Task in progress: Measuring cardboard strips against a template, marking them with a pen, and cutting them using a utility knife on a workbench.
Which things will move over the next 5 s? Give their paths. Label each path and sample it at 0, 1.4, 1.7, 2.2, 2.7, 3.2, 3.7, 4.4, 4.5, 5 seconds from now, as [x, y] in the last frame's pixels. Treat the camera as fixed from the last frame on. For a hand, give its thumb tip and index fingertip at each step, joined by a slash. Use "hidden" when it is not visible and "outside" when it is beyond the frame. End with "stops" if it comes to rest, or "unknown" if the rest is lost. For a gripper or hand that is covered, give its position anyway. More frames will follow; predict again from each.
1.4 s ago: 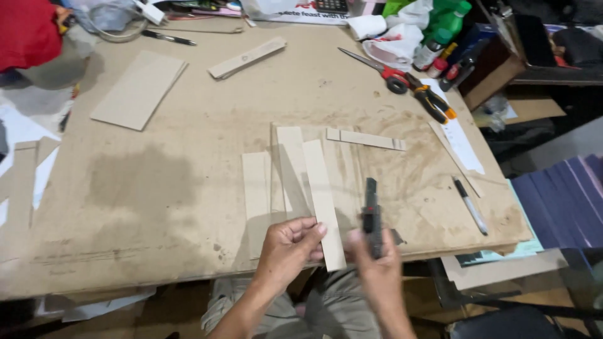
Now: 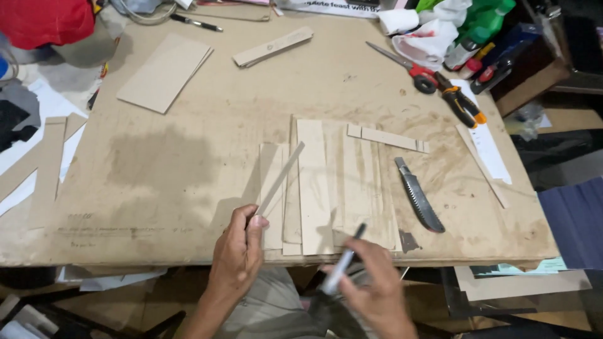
gray pen with black grip: [344, 259] [364, 242] [390, 228] [389, 224] [356, 230] [367, 137] [398, 146] [458, 188] [431, 200] [366, 198]
cardboard strip labeled 5 GREEN: [280, 181] [300, 155] [257, 154] [265, 148] [183, 159] [58, 238] [49, 215] [295, 199] [327, 203] [329, 204]
small cardboard strip with black lines: [388, 138] [388, 138] [388, 138] [388, 138] [388, 138] [353, 126] [365, 132] [430, 134] stops
stained cutting board sheet: [341, 186] [341, 186] [341, 186] [341, 186] [299, 187] [190, 207] [176, 214] stops
long wide cardboard strip: [315, 186] [315, 186] [315, 186] [315, 186] [266, 188] [156, 216] [145, 228] stops
shorter wide cardboard strip: hidden hidden [321, 173] [321, 173] [281, 175] [175, 185] [162, 194] stops
left hand: [259, 220]/[262, 210] [304, 197]/[298, 186] [274, 190]/[270, 185] [281, 189]/[275, 187] [242, 196]/[222, 188] [134, 233]/[97, 235] [122, 249]/[85, 249] [279, 240]/[292, 218] [303, 234]/[317, 219] [310, 232]/[322, 219]
right hand: [325, 274]/[344, 242] [336, 251]/[369, 226] [374, 223]/[388, 211] [381, 221]/[390, 209] [340, 228]/[346, 211] [374, 141]/[366, 123] [387, 148]/[394, 137] [445, 173]/[430, 173] [419, 190]/[406, 185] [343, 201]/[340, 203]

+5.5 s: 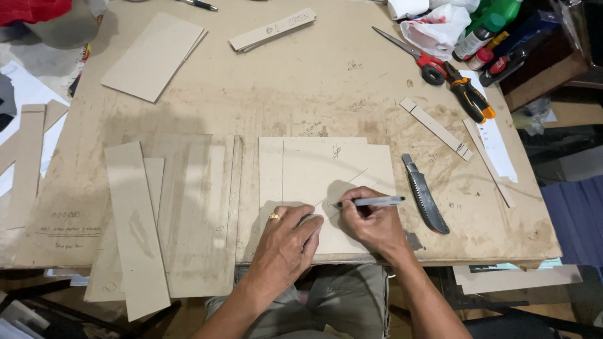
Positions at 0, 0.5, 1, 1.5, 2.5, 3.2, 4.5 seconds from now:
gray pen with black grip: [370, 202] [387, 186] [380, 190] [392, 184] [395, 181] [399, 178] [424, 181]
cardboard strip labeled 5 GREEN: [330, 203] [333, 202] [335, 201] [335, 202] [337, 201] [337, 200] [343, 198]
right hand: [345, 209]/[339, 207] [359, 188]/[355, 188] [357, 194]/[352, 194] [363, 188]/[358, 191] [371, 185]/[365, 187] [374, 181]/[369, 183] [399, 179]/[394, 186]

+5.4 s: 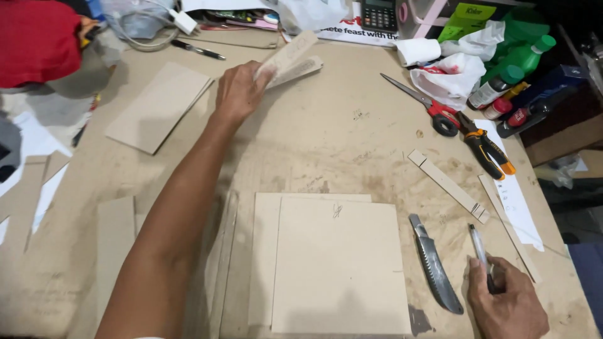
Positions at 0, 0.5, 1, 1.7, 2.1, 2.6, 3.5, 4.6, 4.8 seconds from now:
cardboard strip labeled 5 GREEN: [285, 57] [275, 65] [324, 177] [331, 316] [326, 325] [321, 307] [327, 308] [346, 303] [357, 273]
labeled cardboard template strip: [294, 72] [295, 69] [333, 198] [330, 331] [324, 338] [319, 321] [325, 320] hidden hidden
left hand: [272, 74]/[263, 76] [277, 90]/[254, 84] [300, 200]/[302, 169] [300, 299]/[290, 284] [259, 294]/[272, 300] [267, 292]/[283, 285] [263, 297]/[298, 293] [278, 294]/[320, 282] [310, 275]/[324, 248]
right hand: [473, 256]/[481, 265] [472, 254]/[482, 265] [500, 270]/[506, 266] [369, 322]/[367, 304] outside/[370, 323] [370, 325]/[378, 296] [369, 307]/[366, 293] [401, 300]/[408, 279] [408, 271]/[413, 255]

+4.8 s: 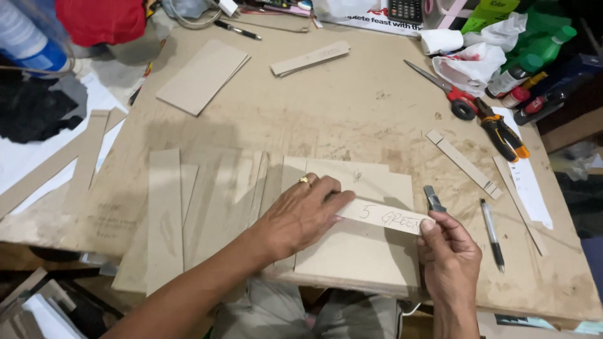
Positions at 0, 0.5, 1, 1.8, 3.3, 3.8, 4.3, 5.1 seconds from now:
utility knife: [435, 203] [435, 203] [435, 203] [460, 213] [474, 228] stops
cardboard strip labeled 5 GREEN: [379, 215] [337, 67] [323, 49] [308, 59] stops
pad of green forms: hidden hidden hidden hidden hidden outside [590, 282] [585, 274]
long wide cardboard strip: [165, 224] [165, 224] [165, 224] [165, 224] [150, 223] hidden hidden hidden
shorter wide cardboard strip: [188, 196] [188, 196] [188, 196] [188, 196] [170, 187] hidden hidden hidden
left hand: [335, 219]/[350, 195] [309, 80]/[312, 67] [315, 63]/[312, 42] [156, 225]/[103, 197] [162, 255]/[169, 241] [324, 273]/[331, 256] [316, 270]/[318, 249] [321, 269]/[322, 248]
right hand: [424, 224]/[429, 213] [407, 209]/[424, 188] [405, 206]/[419, 187] [459, 229]/[454, 215] [427, 269]/[436, 255] [437, 288]/[439, 281] [562, 327]/[563, 324] [564, 300]/[559, 297]

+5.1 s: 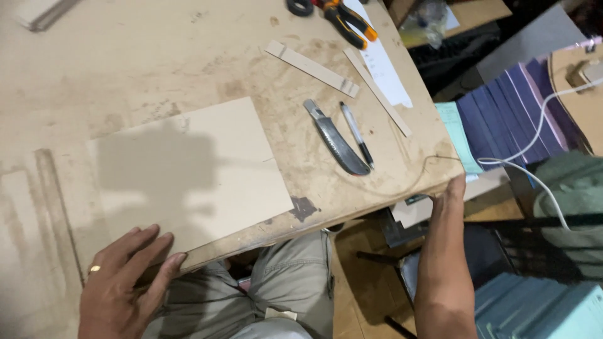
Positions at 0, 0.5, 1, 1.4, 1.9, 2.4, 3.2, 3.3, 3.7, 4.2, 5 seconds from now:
pad of green forms: [457, 139] [496, 220] [395, 222] [224, 186] [184, 194] [184, 186] [192, 182] [194, 182] [196, 180] [199, 177] [201, 180]
left hand: [178, 262]/[169, 239] [177, 260]/[165, 243] [154, 274]/[154, 251] [91, 266]/[92, 227] [116, 253]/[118, 219] [110, 253]/[114, 217] [108, 252]/[119, 218] [106, 252]/[118, 218] [104, 254]/[118, 220] [92, 206]/[102, 171] [133, 245]/[117, 170]
right hand: [450, 168]/[448, 166] [476, 220]/[474, 222] [422, 222]/[423, 209] [261, 193]/[277, 160] [257, 178]/[269, 154] [261, 171]/[269, 150] [259, 170]/[268, 147] [260, 169]/[269, 147] [261, 169]/[268, 148] [272, 177]/[279, 154] [269, 184]/[275, 161]

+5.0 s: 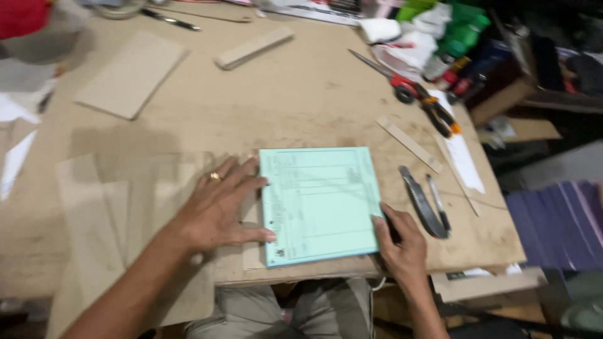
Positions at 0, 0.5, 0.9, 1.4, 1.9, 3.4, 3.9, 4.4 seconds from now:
gray pen with black grip: [438, 202] [438, 202] [438, 202] [438, 202] [438, 202] [427, 237] [403, 197] [379, 197]
small cardboard strip with black lines: [411, 144] [411, 144] [411, 144] [417, 133] [318, 310] [260, 189] [248, 178] [262, 193]
left hand: [273, 241]/[268, 180] [281, 260]/[273, 167] [283, 263]/[273, 164] [272, 253]/[260, 195] [296, 258]/[299, 241] [265, 216]/[262, 193] [263, 213]/[260, 203] [262, 216]/[261, 195]
right hand: [377, 222]/[381, 205] [394, 216]/[397, 200] [470, 188]/[473, 178] [427, 155]/[426, 141] [344, 324]/[314, 292] [426, 246]/[417, 225] [406, 209]/[399, 197] [373, 207]/[374, 218]

